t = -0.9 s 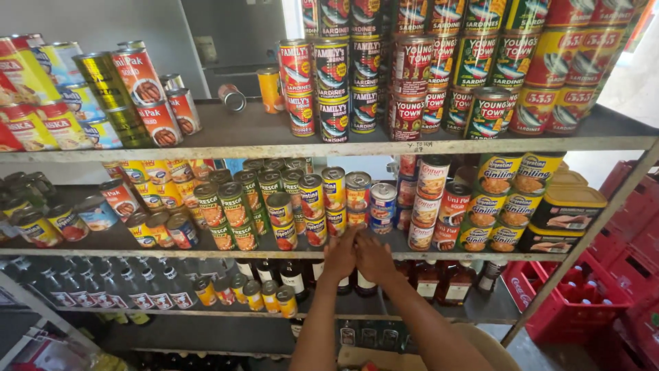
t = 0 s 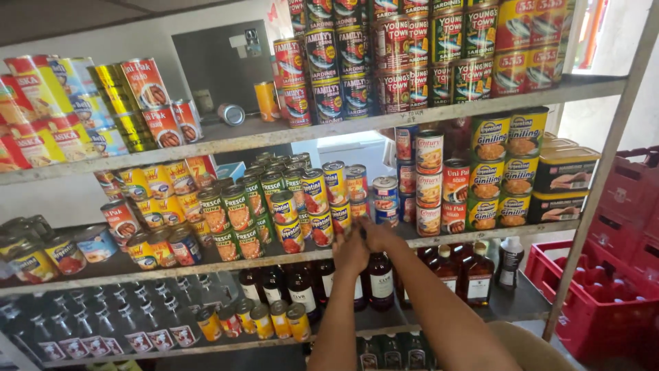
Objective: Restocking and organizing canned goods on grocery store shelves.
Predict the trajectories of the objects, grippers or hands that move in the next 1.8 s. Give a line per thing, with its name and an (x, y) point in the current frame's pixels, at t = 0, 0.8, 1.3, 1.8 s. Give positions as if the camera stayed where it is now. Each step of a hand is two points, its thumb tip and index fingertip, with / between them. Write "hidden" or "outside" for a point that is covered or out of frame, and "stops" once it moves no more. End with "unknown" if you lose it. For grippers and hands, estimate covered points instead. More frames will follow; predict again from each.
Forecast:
stack of two blue-and-white cans: (386, 201) (386, 201) (375, 198) (367, 196)
right hand: (367, 242)/(361, 216) (362, 232)/(355, 224) (376, 238)/(375, 225) (374, 224)/(366, 216)

